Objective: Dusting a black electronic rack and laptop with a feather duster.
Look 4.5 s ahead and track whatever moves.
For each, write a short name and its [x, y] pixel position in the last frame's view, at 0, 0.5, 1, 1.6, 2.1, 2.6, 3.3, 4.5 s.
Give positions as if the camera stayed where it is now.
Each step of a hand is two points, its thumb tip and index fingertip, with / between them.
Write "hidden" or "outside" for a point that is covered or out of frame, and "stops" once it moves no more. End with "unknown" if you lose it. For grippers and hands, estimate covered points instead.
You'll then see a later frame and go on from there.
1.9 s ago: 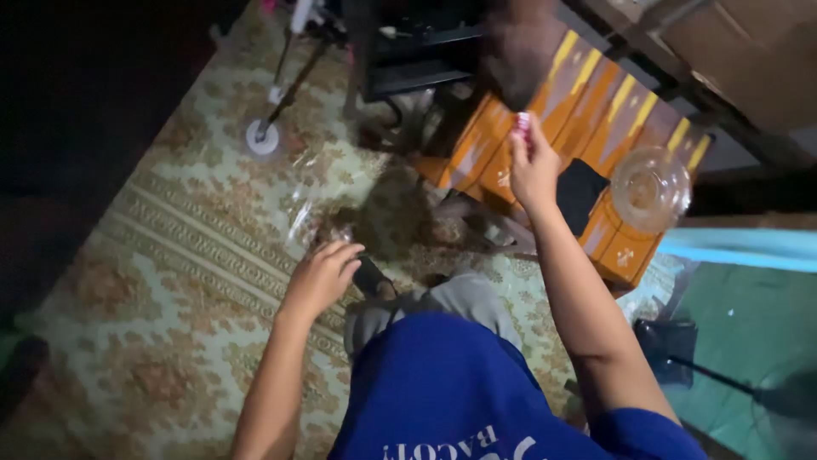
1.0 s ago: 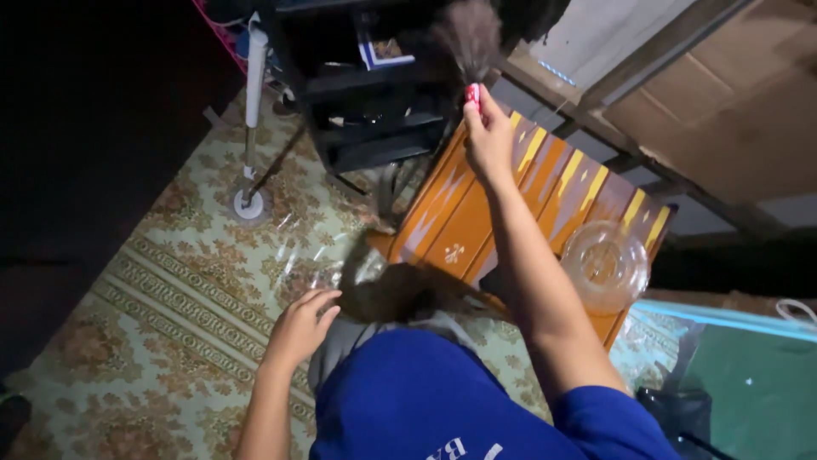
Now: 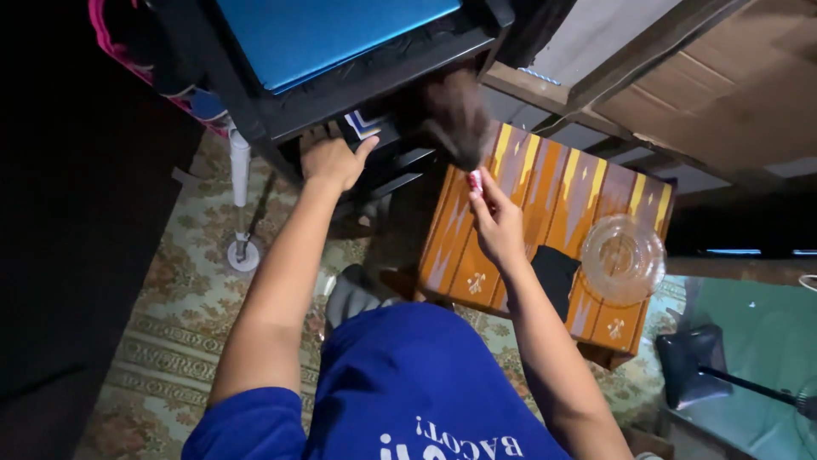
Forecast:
brown feather duster with red handle: [463, 133] [440, 125] [441, 115] [409, 152] [428, 190] [454, 172] [461, 161] [372, 225]
left hand: [375, 139]/[331, 118] [380, 161]/[340, 132] [381, 280]/[362, 255] [399, 285]/[385, 260] [387, 281]/[376, 254] [367, 292]/[357, 268] [358, 290]/[350, 267] [367, 290]/[361, 267]
right hand: [476, 194]/[486, 168] [456, 172]/[458, 149] [458, 164]/[458, 139] [444, 209]/[447, 182] [474, 256]/[474, 241] [462, 209]/[466, 210] [468, 196]/[472, 203] [418, 258]/[423, 248]

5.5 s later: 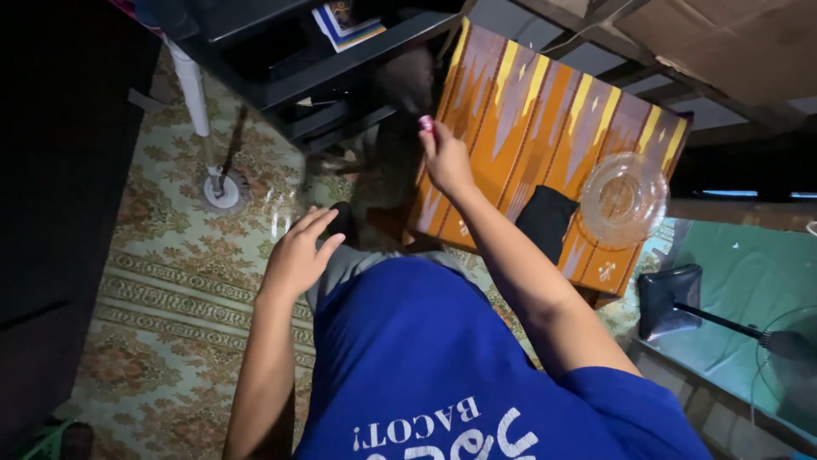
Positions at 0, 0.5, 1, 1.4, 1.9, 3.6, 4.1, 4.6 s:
brown feather duster with red handle: [412, 92] [469, 147] [503, 146] [439, 170] [476, 177] [395, 3] outside [406, 96]
left hand: [341, 235]/[333, 210] [354, 228]/[350, 201] [382, 230]/[387, 203] [393, 238]/[398, 210] [446, 254]/[449, 226] unknown
right hand: [418, 135]/[423, 127] [480, 216]/[483, 213] [488, 197]/[483, 203] [444, 233]/[444, 232] [481, 246]/[488, 228] [422, 69]/[417, 48] [447, 78]/[444, 55] [538, 160]/[524, 123]

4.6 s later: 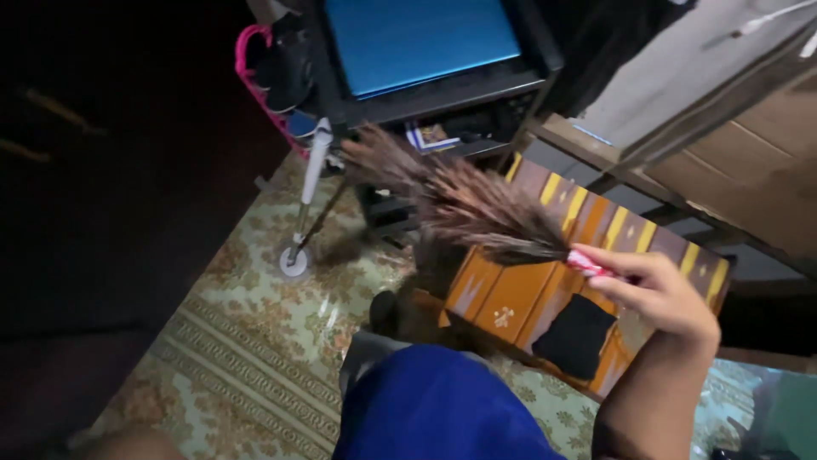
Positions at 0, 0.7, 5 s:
brown feather duster with red handle: [485, 211] [484, 68] [550, 268]
right hand: [591, 275]/[579, 244] [493, 148]/[500, 121] outside

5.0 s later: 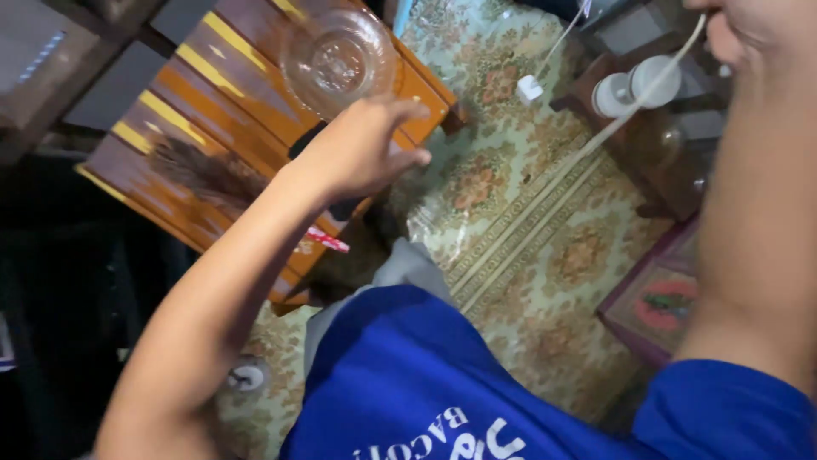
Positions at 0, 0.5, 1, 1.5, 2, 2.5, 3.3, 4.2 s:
brown feather duster with red handle: [236, 192] [236, 192] [236, 192] [236, 173] [39, 286] outside outside outside
left hand: [425, 163]/[422, 112] [338, 234]/[323, 187] [285, 282]/[261, 257] [288, 291]/[269, 271] [244, 319]/[223, 303] [230, 356]/[206, 346] [232, 357]/[214, 342] [225, 365]/[202, 351]

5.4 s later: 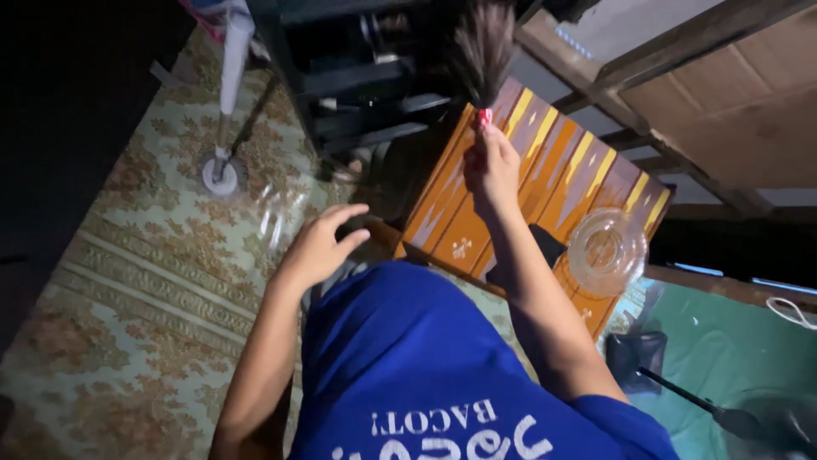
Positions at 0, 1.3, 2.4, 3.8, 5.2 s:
brown feather duster with red handle: [484, 66] [393, 100] [419, 121] [492, 195] [416, 28]
left hand: [365, 234]/[363, 208] [358, 224]/[359, 203] [359, 233]/[359, 212] [383, 245]/[386, 226] [358, 260]/[361, 231]
right hand: [488, 128]/[470, 132] [421, 160]/[411, 152] [427, 146]/[426, 160] [489, 249]/[488, 258] [432, 104]/[438, 67]

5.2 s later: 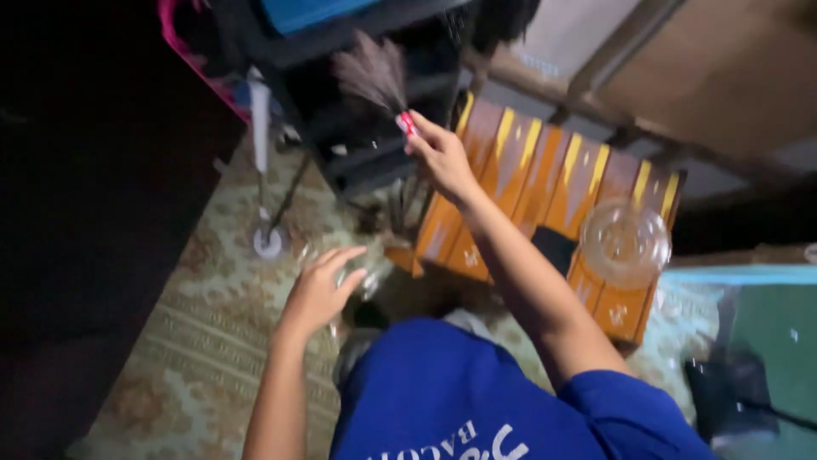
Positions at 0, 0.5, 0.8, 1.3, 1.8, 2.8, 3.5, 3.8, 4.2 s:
brown feather duster with red handle: [383, 84] [348, 97] [392, 101] [400, 83] [417, 70] [349, 93] [359, 117] [336, 137] [440, 85]
left hand: [361, 271]/[361, 247] [302, 285]/[302, 262] [280, 290]/[282, 271] [286, 283]/[291, 262] [313, 207]/[304, 172] [357, 238]/[358, 216] [351, 244]/[352, 224] [367, 261]/[365, 241] [384, 267]/[381, 245]
right hand: [409, 138]/[408, 109] [375, 146]/[377, 121] [399, 163]/[407, 142] [406, 135]/[415, 113] [424, 117]/[430, 99] [374, 131]/[371, 114] [383, 156]/[385, 140] [386, 177]/[384, 158] [448, 138]/[448, 124]

